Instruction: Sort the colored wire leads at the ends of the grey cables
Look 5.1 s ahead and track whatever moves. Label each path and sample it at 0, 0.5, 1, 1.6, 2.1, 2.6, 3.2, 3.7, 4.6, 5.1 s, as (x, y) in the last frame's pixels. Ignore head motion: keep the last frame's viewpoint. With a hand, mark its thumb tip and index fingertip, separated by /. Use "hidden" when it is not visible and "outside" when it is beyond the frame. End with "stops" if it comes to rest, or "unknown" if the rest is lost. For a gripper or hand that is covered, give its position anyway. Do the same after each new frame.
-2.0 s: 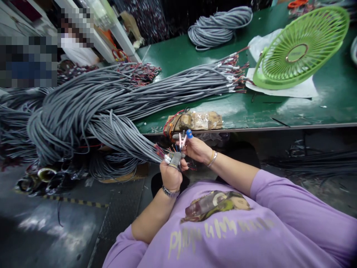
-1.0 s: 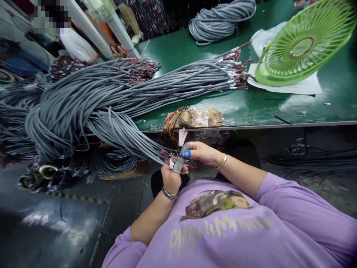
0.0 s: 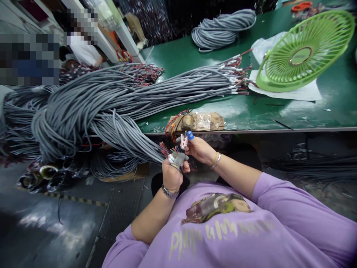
left hand: (183, 154)/(186, 158) (182, 157)/(185, 161) (180, 155)/(180, 157) (182, 157)/(182, 159) (179, 161)/(181, 163) (177, 155)/(180, 159) (181, 155)/(182, 158) (177, 159)/(183, 159) (188, 169)/(188, 167) (167, 168)/(173, 168)
right hand: (187, 131)/(182, 144) (191, 128)/(181, 142) (187, 132)/(183, 142) (187, 128)/(181, 141) (192, 133)/(186, 145) (187, 132)/(182, 143) (186, 131)/(181, 140) (194, 136)/(191, 145) (187, 164)/(190, 161) (197, 152)/(200, 151)

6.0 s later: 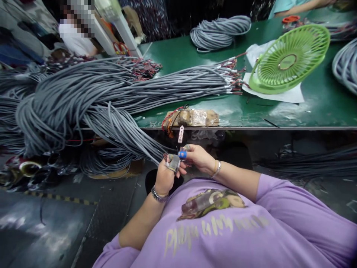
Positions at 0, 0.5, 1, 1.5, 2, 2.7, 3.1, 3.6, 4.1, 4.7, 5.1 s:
left hand: (179, 157)/(179, 162) (175, 155)/(176, 161) (173, 155)/(174, 161) (181, 158)/(180, 165) (176, 156)/(177, 162) (175, 156)/(175, 162) (174, 156)/(173, 162) (179, 150)/(177, 157) (181, 150)/(179, 158) (179, 150)/(179, 156) (179, 147)/(179, 153)
right hand: (178, 155)/(183, 154) (177, 156)/(183, 156) (184, 150)/(187, 157) (178, 154)/(182, 155) (177, 152)/(180, 154) (178, 152)/(181, 154) (190, 134)/(186, 144) (185, 126)/(181, 137) (185, 121)/(176, 134) (184, 129)/(180, 138) (183, 124)/(176, 135)

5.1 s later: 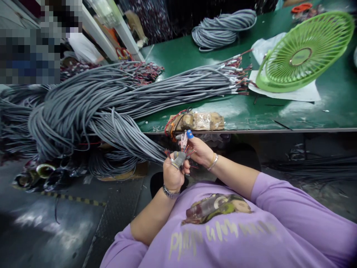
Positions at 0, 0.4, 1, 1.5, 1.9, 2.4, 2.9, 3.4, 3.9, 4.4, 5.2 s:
left hand: (183, 153)/(183, 159) (185, 154)/(184, 160) (183, 158)/(183, 164) (182, 153)/(182, 158) (183, 154)/(183, 159) (180, 158)/(181, 163) (182, 154)/(182, 158) (183, 153)/(183, 158) (180, 159)/(181, 164) (183, 162)/(184, 168) (181, 161)/(181, 165)
right hand: (187, 128)/(180, 140) (187, 127)/(181, 139) (189, 128)/(179, 140) (189, 130)/(181, 142) (188, 126)/(180, 139) (187, 132)/(181, 139) (188, 128)/(178, 139) (187, 128)/(180, 140) (189, 134)/(183, 147) (182, 159)/(186, 158) (189, 147)/(188, 153)

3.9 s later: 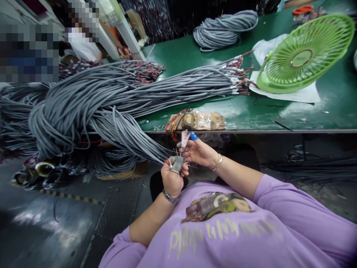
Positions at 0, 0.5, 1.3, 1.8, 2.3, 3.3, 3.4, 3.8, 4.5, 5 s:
right hand: (189, 134)/(183, 146) (182, 159)/(187, 158) (190, 147)/(188, 153) (186, 159)/(189, 158) (183, 154)/(187, 157) (184, 158)/(187, 158) (185, 154)/(190, 155) (187, 135)/(185, 145) (189, 126)/(180, 138) (186, 133)/(181, 141)

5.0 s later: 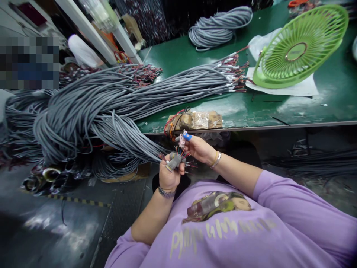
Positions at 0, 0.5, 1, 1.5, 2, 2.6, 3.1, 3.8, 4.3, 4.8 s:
left hand: (176, 156)/(180, 161) (180, 153)/(181, 158) (179, 159)/(180, 165) (178, 155)/(178, 158) (180, 154)/(180, 158) (188, 165)/(188, 170) (187, 160)/(189, 168) (185, 159)/(189, 167) stops
right hand: (184, 133)/(180, 141) (184, 128)/(179, 140) (188, 128)/(178, 140) (185, 129)/(180, 141) (188, 127)/(180, 138) (184, 158)/(189, 157) (189, 154)/(190, 155) (185, 155)/(189, 155) (182, 158)/(187, 159) (183, 158)/(189, 159)

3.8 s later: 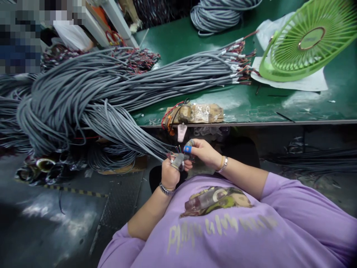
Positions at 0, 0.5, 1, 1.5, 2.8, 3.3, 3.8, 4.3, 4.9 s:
left hand: (183, 154)/(187, 162) (182, 156)/(187, 163) (181, 156)/(185, 163) (178, 157)/(181, 165) (181, 151)/(184, 159) (184, 148)/(187, 156) (181, 151)/(184, 158) (180, 147)/(183, 154) (180, 151)/(184, 157)
right hand: (183, 149)/(187, 150) (180, 153)/(185, 153) (181, 152)/(187, 154) (189, 135)/(188, 143) (184, 125)/(182, 136) (185, 118)/(176, 131) (183, 126)/(178, 134) (184, 119)/(177, 132) (185, 122)/(178, 133)

